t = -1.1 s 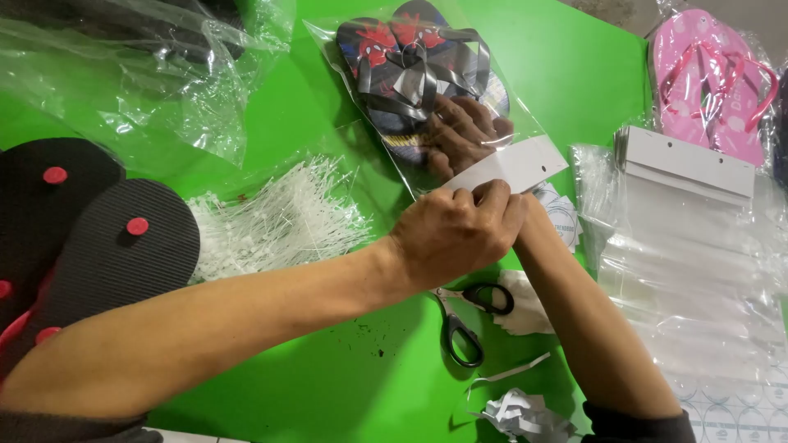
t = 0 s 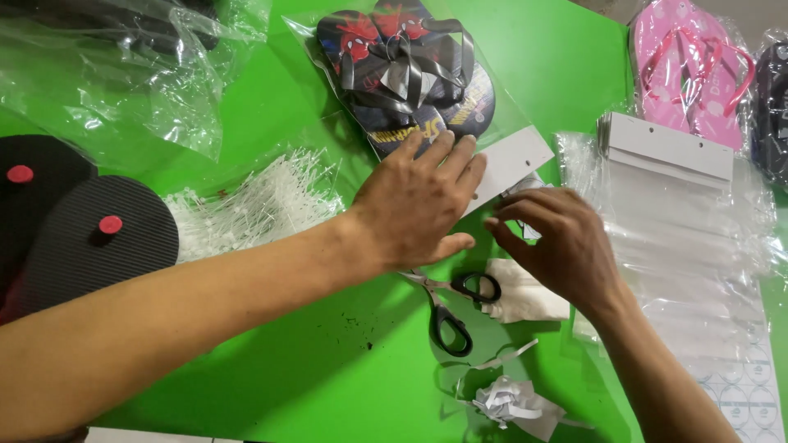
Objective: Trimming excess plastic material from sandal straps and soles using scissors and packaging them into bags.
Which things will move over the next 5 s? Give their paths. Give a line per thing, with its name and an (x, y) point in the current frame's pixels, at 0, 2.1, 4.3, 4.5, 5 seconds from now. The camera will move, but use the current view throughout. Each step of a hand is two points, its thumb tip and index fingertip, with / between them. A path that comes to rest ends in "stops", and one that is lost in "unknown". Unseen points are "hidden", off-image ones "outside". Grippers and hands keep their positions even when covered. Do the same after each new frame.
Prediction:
Spider-Man sandals in clear bag: (409, 84) (739, 149) (585, 69) (612, 58) (598, 62)
left hand: (472, 245)/(478, 156) outside outside/(423, 13) (500, 9)/(479, 35) (519, 44)/(499, 29)
right hand: (486, 230)/(489, 219) (600, 132)/(624, 89) outside outside outside/(651, 6)

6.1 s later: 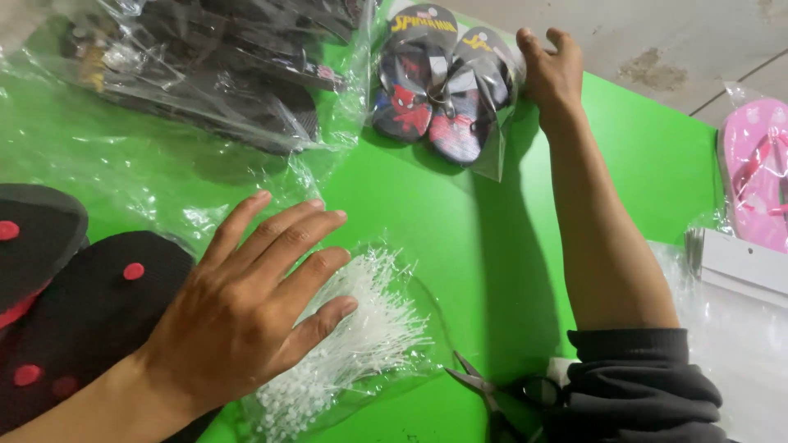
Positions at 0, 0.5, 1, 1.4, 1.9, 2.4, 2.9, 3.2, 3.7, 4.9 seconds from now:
clear bag of white tag fasteners: (345, 338) (345, 338) (345, 338) (345, 338) (354, 325) (375, 336) (365, 349) (374, 363) stops
red Mixue sandal with black sole: (111, 314) (111, 314) (111, 314) (111, 314) (111, 314) (111, 314) (203, 347) (327, 287) (433, 370) (532, 316)
red Mixue sandal with black sole: hidden hidden outside outside outside outside outside (344, 344) (537, 279) (625, 330)
left hand: (353, 301)/(343, 259) outside outside outside/(453, 432) (394, 410)/(378, 349) outside/(187, 424) outside/(89, 427) outside/(291, 351) (485, 356)/(460, 399) (482, 295)/(479, 266)
right hand: (523, 30)/(551, 31) (648, 333)/(638, 296) outside outside (445, 344)/(461, 261) (443, 292)/(449, 289) (453, 308)/(446, 250) (478, 319)/(492, 241) (571, 374)/(587, 259) (672, 350)/(648, 329)

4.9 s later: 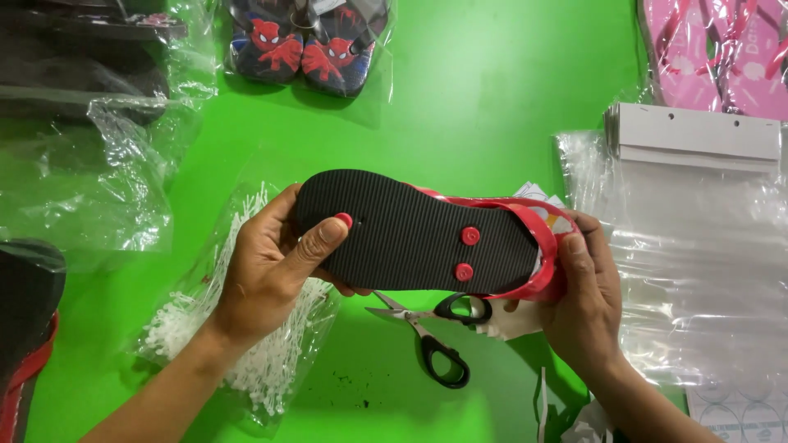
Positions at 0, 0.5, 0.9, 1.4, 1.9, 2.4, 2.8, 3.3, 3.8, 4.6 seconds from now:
clear bag of white tag fasteners: (234, 308) (234, 308) (234, 308) (209, 313) (124, 324) (143, 328) stops
red Mixue sandal with black sole: (412, 234) (347, 133) (435, 224) (431, 201) stops
red Mixue sandal with black sole: (536, 228) (541, 188) (612, 173) (600, 184) (573, 210) (471, 271) (447, 293) (439, 288) (407, 228) (451, 311)
black-handled scissors: (426, 327) (426, 327) (426, 327) (426, 327) (426, 327) (426, 327) (426, 327) (426, 327) (431, 333) (542, 300)
left hand: (335, 223)/(350, 195) (298, 196)/(275, 181) (409, 269)/(415, 266) (341, 279)/(349, 225) (286, 292)/(317, 239) (442, 318)/(444, 280) (413, 338)/(412, 299) (403, 329)/(401, 291) (374, 298)/(350, 251) (426, 367)/(394, 326)
right hand: (573, 235)/(555, 221) (627, 221)/(619, 196) (714, 209)/(710, 184) (719, 210)/(700, 186) (701, 204)/(663, 194) (559, 247)/(547, 225) (527, 277)/(522, 242) (523, 280)/(524, 241) (448, 380)/(434, 324) (505, 325)/(539, 252)

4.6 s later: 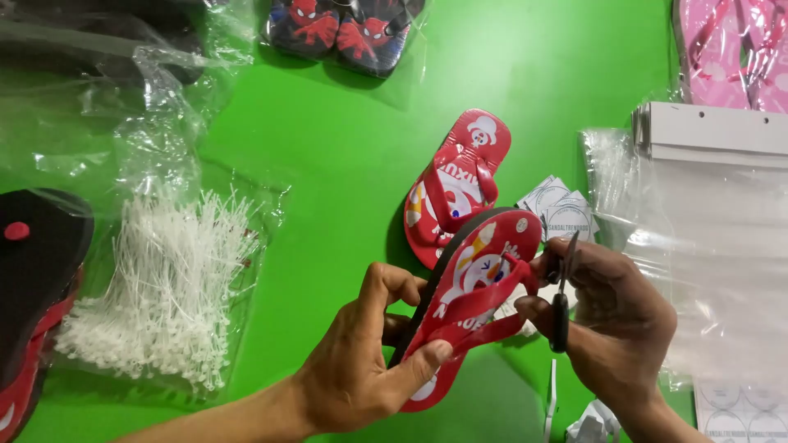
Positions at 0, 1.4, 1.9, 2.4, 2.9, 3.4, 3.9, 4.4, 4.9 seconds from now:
red Mixue sandal with black sole: (465, 302) (430, 366) (432, 355) (397, 313) (388, 326) (380, 358) (374, 363) (373, 367) (376, 371)
black-handled scissors: (561, 293) (520, 331) (525, 348) (490, 392) (480, 384) (476, 330) (474, 326) stops
left hand: (445, 347)/(415, 306) (462, 352)/(460, 323) (420, 348)/(462, 320) (404, 309)/(423, 287) (389, 322)/(410, 291) (400, 324)/(399, 303) (392, 322)/(391, 308) (390, 322)/(390, 313) (391, 321)/(381, 323)
right hand: (524, 315)/(562, 244) (477, 355)/(489, 314) (476, 375)/(500, 321) outside/(486, 423) (460, 439)/(464, 401) (475, 322)/(485, 302) (490, 323)/(484, 294) (478, 318)/(479, 294) (486, 317)/(477, 295)

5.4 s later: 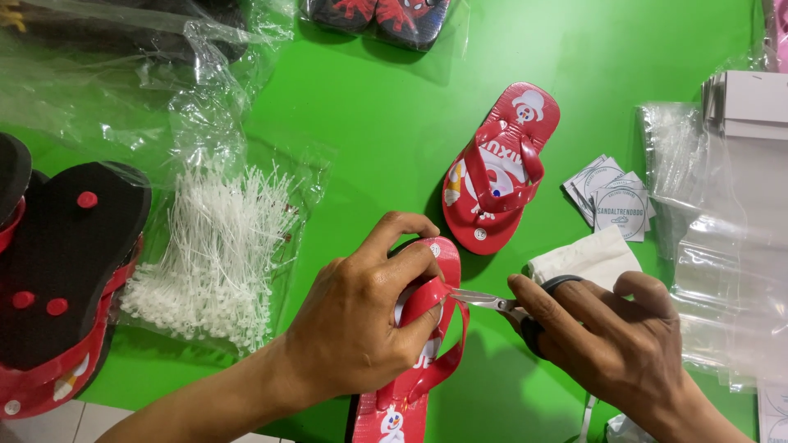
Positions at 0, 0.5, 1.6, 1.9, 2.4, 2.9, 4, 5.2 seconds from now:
red Mixue sandal with black sole: (412, 345) (416, 342) (450, 294) (453, 297) (459, 301) (463, 304) (469, 309) (471, 311)
black-handled scissors: (512, 306) (516, 306) (519, 324) (523, 320) (519, 326) (518, 334) (521, 339) (526, 337)
left hand: (428, 300)/(432, 284) (434, 300)/(433, 287) (465, 298)/(452, 270) (462, 296)/(457, 278) (470, 303)/(457, 295) (473, 311)/(459, 302) (475, 320)/(465, 312) (477, 323)/(465, 313)
right hand: (524, 304)/(517, 279) (524, 305)/(523, 279) (492, 363)/(507, 313) (496, 362)/(508, 309) (491, 364)/(511, 313) (490, 378)/(505, 325) (494, 383)/(521, 338) (495, 379)/(528, 329)

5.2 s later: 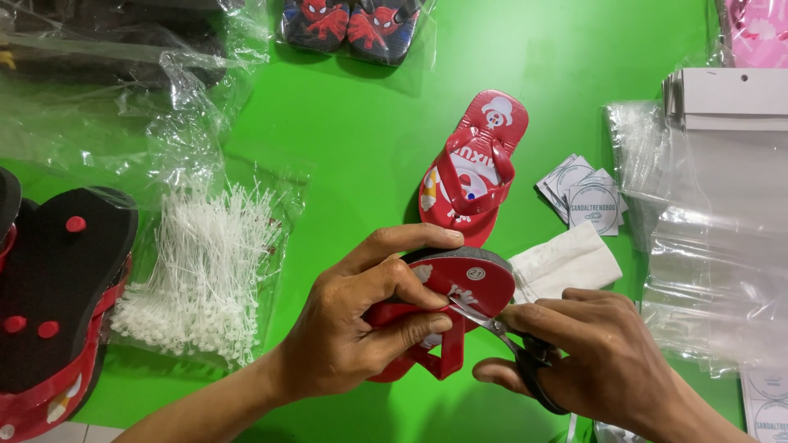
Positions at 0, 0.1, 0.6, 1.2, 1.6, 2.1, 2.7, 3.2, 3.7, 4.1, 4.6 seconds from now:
red Mixue sandal with black sole: (440, 310) (438, 310) (436, 311) (420, 312) (432, 297) (462, 274) (496, 239) (446, 196) (455, 210) (455, 210) (445, 214)
black-handled scissors: (505, 335) (504, 335) (507, 334) (528, 319) (526, 311) (571, 281) (604, 270) (507, 315) (498, 317) (497, 321) (497, 324)
left hand: (446, 321)/(434, 312) (447, 322)/(433, 310) (447, 322)/(434, 310) (440, 304)/(428, 264) (409, 278)/(428, 227) (426, 306)/(401, 189) (449, 321)/(457, 259) (402, 286)/(397, 214) (416, 301)/(403, 225) (430, 310)/(404, 239) (441, 318)/(432, 300)
right hand: (477, 378)/(506, 327) (479, 380)/(507, 329) (482, 375)/(504, 324) (488, 353)/(495, 322) (486, 340)/(485, 306) (519, 309)/(518, 284) (543, 294)/(549, 264) (483, 338)/(497, 303) (481, 329)/(494, 310) (478, 344)/(499, 318) (471, 345)/(497, 321)

